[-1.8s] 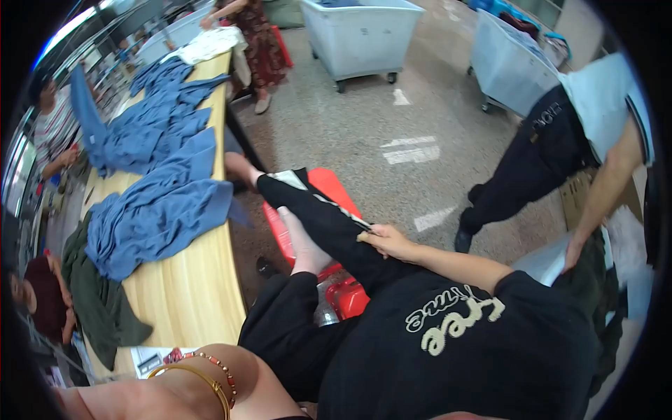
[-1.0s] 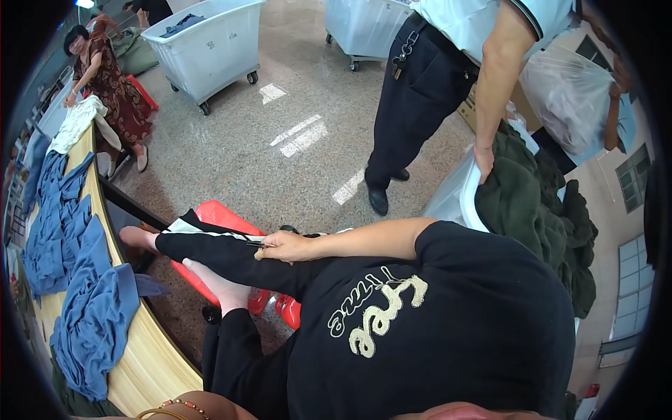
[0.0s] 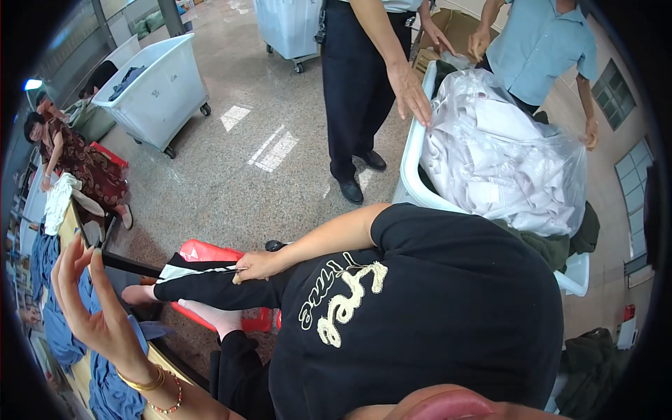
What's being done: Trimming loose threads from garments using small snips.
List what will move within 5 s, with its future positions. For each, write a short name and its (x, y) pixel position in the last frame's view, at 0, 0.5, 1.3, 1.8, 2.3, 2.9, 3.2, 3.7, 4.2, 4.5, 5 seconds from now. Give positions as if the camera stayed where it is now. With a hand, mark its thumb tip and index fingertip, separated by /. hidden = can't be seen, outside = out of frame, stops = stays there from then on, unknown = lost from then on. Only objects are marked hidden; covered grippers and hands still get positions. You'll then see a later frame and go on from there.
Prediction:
small black thread snips: (238, 270) (237, 270) (235, 270) (241, 256) (203, 221) (132, 124) (155, 203) (226, 269) (228, 284) stops
blue shirt: (58, 325) (58, 325) (58, 325) (58, 325) (58, 325) (58, 325) (58, 325) (58, 325) (58, 325) (58, 325) (70, 312)
left hand: (92, 260)/(78, 239) (263, 261)/(273, 213) (139, 268)/(123, 250) (165, 345)/(132, 323) (171, 357)/(135, 333) (162, 355)/(137, 335) (166, 349)/(140, 333) (127, 331)/(107, 334) (98, 311)/(83, 317) (94, 304)/(76, 319) (91, 332)/(85, 329)
right hand: (235, 283)/(241, 284) (232, 285)/(240, 287) (238, 281)/(246, 283) (243, 266)/(249, 270) (199, 226)/(209, 230) (107, 119)/(113, 121) (152, 219)/(152, 219) (227, 276)/(222, 276) (233, 283)/(222, 284) stops

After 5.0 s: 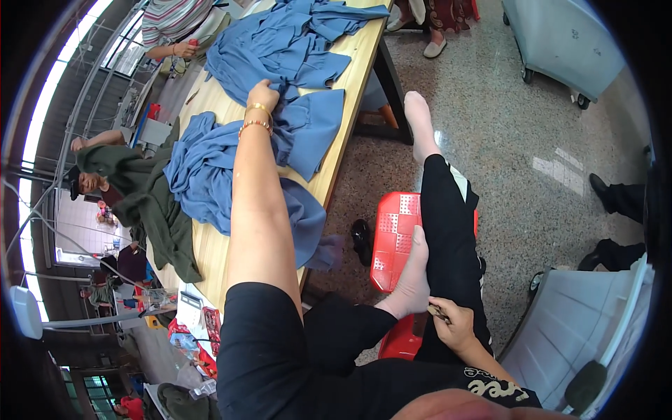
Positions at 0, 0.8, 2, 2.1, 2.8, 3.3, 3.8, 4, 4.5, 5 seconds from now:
small black thread snips: (439, 312) (438, 316) (516, 269) (540, 265) (486, 279) (526, 277) (484, 275) (460, 302) (464, 331) (524, 300)
blue shirt: (268, 55) (258, 69) (202, 308) outside (394, 366) (414, 327) (430, 296) (421, 312) (371, 351) (415, 354)
left hand: (269, 92)/(267, 80) (316, 67)/(282, 51) unknown
right hand: (436, 314)/(432, 300) (436, 316)/(431, 303) (496, 268)/(493, 257) (523, 265)/(520, 253) (472, 289)/(463, 265) (511, 286)/(507, 269) (480, 281)/(483, 294) (447, 316)/(460, 317) (447, 350)/(440, 326) (512, 305)/(496, 294)

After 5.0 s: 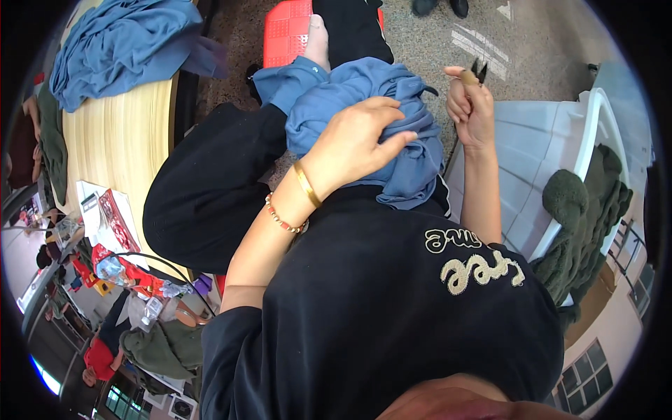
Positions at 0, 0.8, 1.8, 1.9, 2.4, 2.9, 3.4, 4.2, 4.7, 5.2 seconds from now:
small black thread snips: (478, 72) (428, 112) (410, 181) (408, 186) (402, 198) (400, 195) (398, 201) (431, 198) (409, 201) (392, 201)
blue shirt: (368, 105) (384, 125) (382, 216) (381, 221) (376, 230) (378, 224) (379, 219) (391, 227) (380, 225) (377, 227)
left hand: (406, 135)/(399, 120) (377, 77)/(373, 74) (387, 188)/(390, 168) (387, 194)/(391, 174) (384, 204)/(388, 189) (380, 200)/(384, 185) (372, 197)/(376, 185) (387, 199)/(399, 186) (363, 198)/(369, 188) (370, 205)/(372, 191)
right hand: (466, 75)/(443, 68) (415, 119)/(401, 106) (411, 190)/(409, 171) (410, 196)/(407, 177) (408, 205)/(403, 190) (408, 203)/(402, 190) (404, 209)/(403, 197) (427, 203)/(430, 189) (409, 208)/(407, 192) (399, 210)/(394, 194)

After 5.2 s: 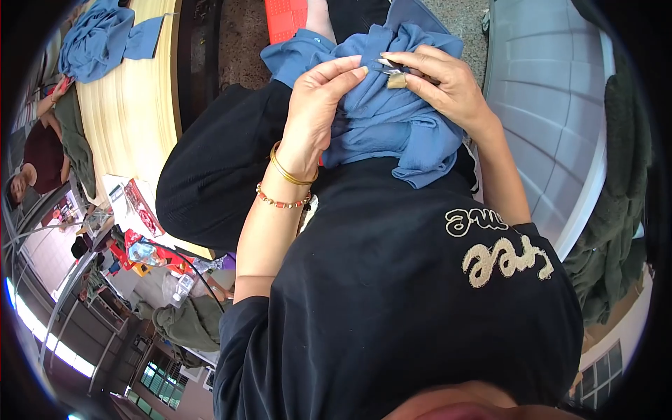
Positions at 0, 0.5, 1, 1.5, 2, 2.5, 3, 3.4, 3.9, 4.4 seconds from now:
small black thread snips: (394, 67) (390, 65) (400, 59) (398, 81) (412, 65) (428, 9) (422, 12) (445, 6) (515, 14) (525, 49)
blue shirt: (386, 105) (387, 107) (386, 99) (374, 93) (378, 80) (397, 72) (399, 77) (389, 80) outside outside
left hand: (362, 73)/(363, 61) (364, 73)/(359, 48) (365, 63)/(364, 44) (372, 10)/(364, 19) outside outside outside (399, 50)/(382, 24) unknown
right hand: (409, 79)/(391, 56) (406, 75)/(387, 55) (412, 67)/(393, 53) (402, 87)/(388, 72) (419, 72)/(401, 54) (435, 24)/outside (431, 25)/outside (453, 21)/(444, 0) (516, 24)/(516, 12) (499, 34)/(497, 14)

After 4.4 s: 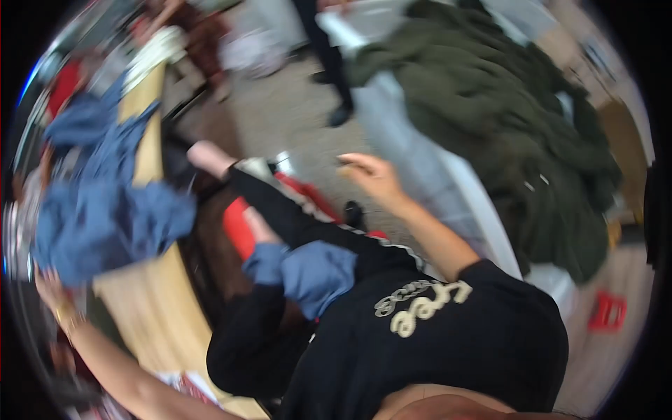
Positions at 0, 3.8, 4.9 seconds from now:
small black thread snips: (346, 165) (376, 56) (344, 182)
blue shirt: (110, 226) (116, 260) (116, 260)
fuzzy dark green cardigan: hidden (254, 263) (246, 277)
right hand: (327, 177)/(317, 164) (363, 59)/(384, 65) (221, 194)/(238, 191)

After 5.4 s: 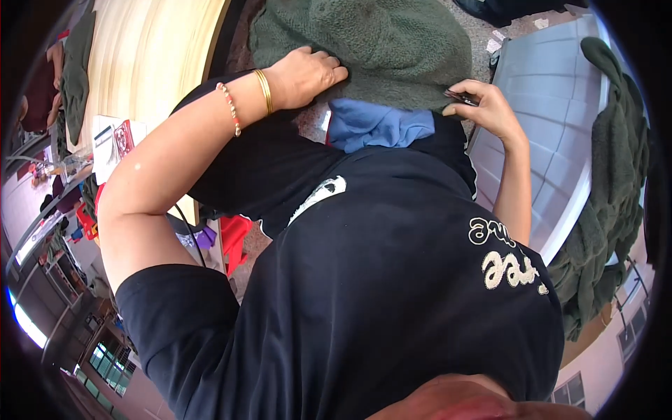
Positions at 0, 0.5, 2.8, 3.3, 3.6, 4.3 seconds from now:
small black thread snips: (460, 99) (534, 48) (520, 16) (495, 66) (488, 76) (428, 54)
fuzzy dark green cardigan: (368, 47) (402, 38) (406, 24) (408, 28) (404, 30) (399, 30)
left hand: (318, 88)/(342, 73) (326, 8)/(340, 10) outside/(355, 12) (386, 35)/(391, 36) (406, 45)/(398, 49) (393, 50)/(389, 49)
right hand: (460, 105)/(453, 94) (521, 49)/(516, 42) (532, 3)/(529, 2) (496, 46)/(491, 41) (490, 57)/(485, 55) (435, 62)/(424, 40)

